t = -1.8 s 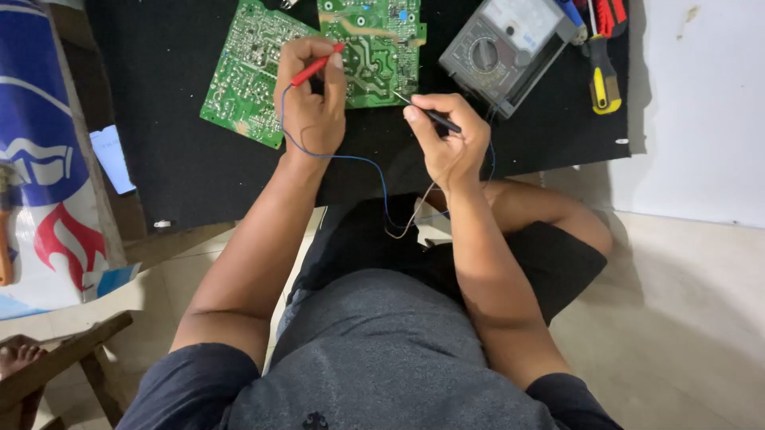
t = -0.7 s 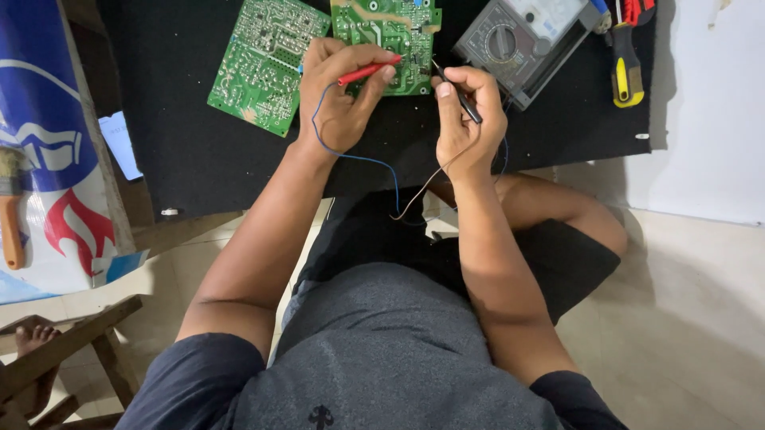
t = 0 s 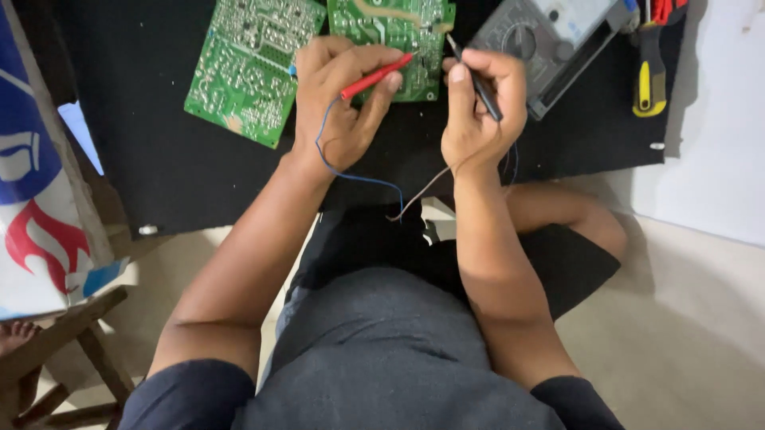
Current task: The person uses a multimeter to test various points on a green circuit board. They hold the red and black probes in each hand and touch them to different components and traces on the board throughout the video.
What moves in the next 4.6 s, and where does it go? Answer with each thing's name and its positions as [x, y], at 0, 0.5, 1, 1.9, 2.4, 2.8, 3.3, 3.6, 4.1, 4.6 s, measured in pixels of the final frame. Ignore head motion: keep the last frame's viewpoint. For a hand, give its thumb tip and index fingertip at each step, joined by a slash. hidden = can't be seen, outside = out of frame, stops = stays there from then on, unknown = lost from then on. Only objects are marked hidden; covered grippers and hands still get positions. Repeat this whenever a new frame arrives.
red multimeter probe: [377, 76] [392, 34] [310, 72] [361, 9] [372, 46] [369, 44] [370, 48] [372, 46] [371, 43] [374, 49]
black multimeter probe: [479, 85] [482, 78] [402, 107] [478, 100] [472, 96] [471, 94] [459, 98] [453, 97] [463, 104] [476, 100]
left hand: [398, 76]/[398, 55] [417, 29]/[424, 17] [344, 35]/[352, 14] [391, 9]/outside [404, 47]/[402, 30] [394, 45]/[395, 38] [400, 50]/[396, 41] stops
right hand: [464, 70]/[467, 60] [468, 64]/[472, 58] [420, 64]/[425, 53] [463, 86]/[464, 74] [454, 80]/[460, 66] [451, 82]/[459, 67] [439, 84]/[445, 69] [437, 83]/[438, 65] [444, 84]/[446, 69] [456, 82]/[459, 69]

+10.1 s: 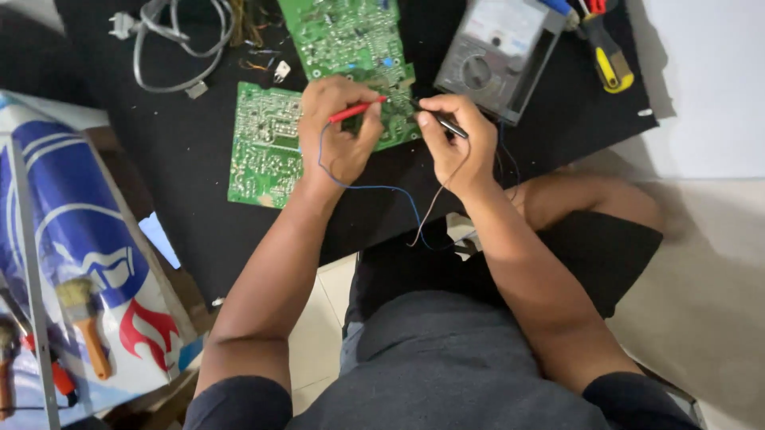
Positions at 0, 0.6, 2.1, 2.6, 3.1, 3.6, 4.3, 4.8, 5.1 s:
red multimeter probe: [356, 110] [358, 109] [361, 104] [335, 97] [262, 79] [263, 70] [264, 69] [262, 63] [259, 66]
black multimeter probe: [445, 121] [445, 122] [437, 122] [446, 121] [444, 121] [444, 119] [446, 119] [433, 122] [364, 84]
left hand: [375, 102]/[376, 102] [377, 100]/[375, 101] [381, 96]/[382, 87] [354, 85]/[357, 73] [274, 67]/[273, 58] [276, 51]/[272, 41] [283, 50]/[281, 38] [279, 47]/[278, 34] [274, 47]/[271, 34]
right hand: [424, 113]/[423, 107] [423, 116]/[424, 107] [419, 109]/[417, 104] [430, 110]/[433, 103] [426, 115]/[431, 107] [428, 112]/[432, 106] [427, 113]/[431, 106] [413, 114]/[416, 107] [336, 66]/[337, 55]

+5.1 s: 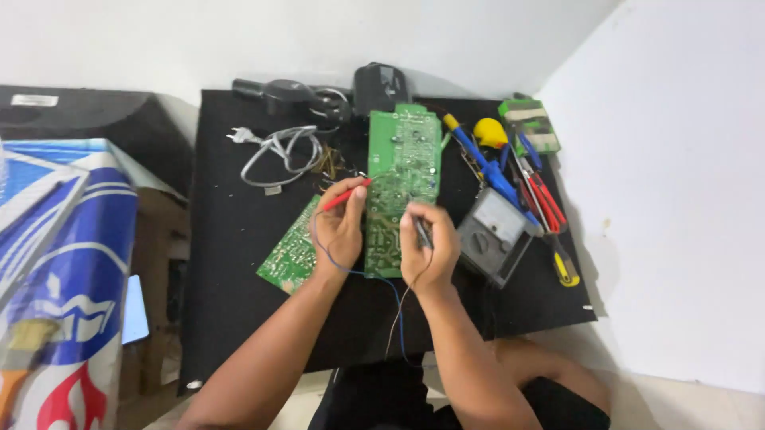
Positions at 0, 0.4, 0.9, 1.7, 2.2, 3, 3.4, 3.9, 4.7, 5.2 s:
black multimeter probe: [421, 229] [412, 218] [408, 212] stops
right hand: [406, 214]/[408, 207] [403, 205]/[403, 197] [401, 208]/[400, 195] [402, 205]/[400, 189] [402, 207]/[399, 191] [401, 207]/[399, 190] [401, 207]/[399, 191] [403, 207]/[401, 191] [394, 209]/[396, 195] [400, 206]/[399, 187]

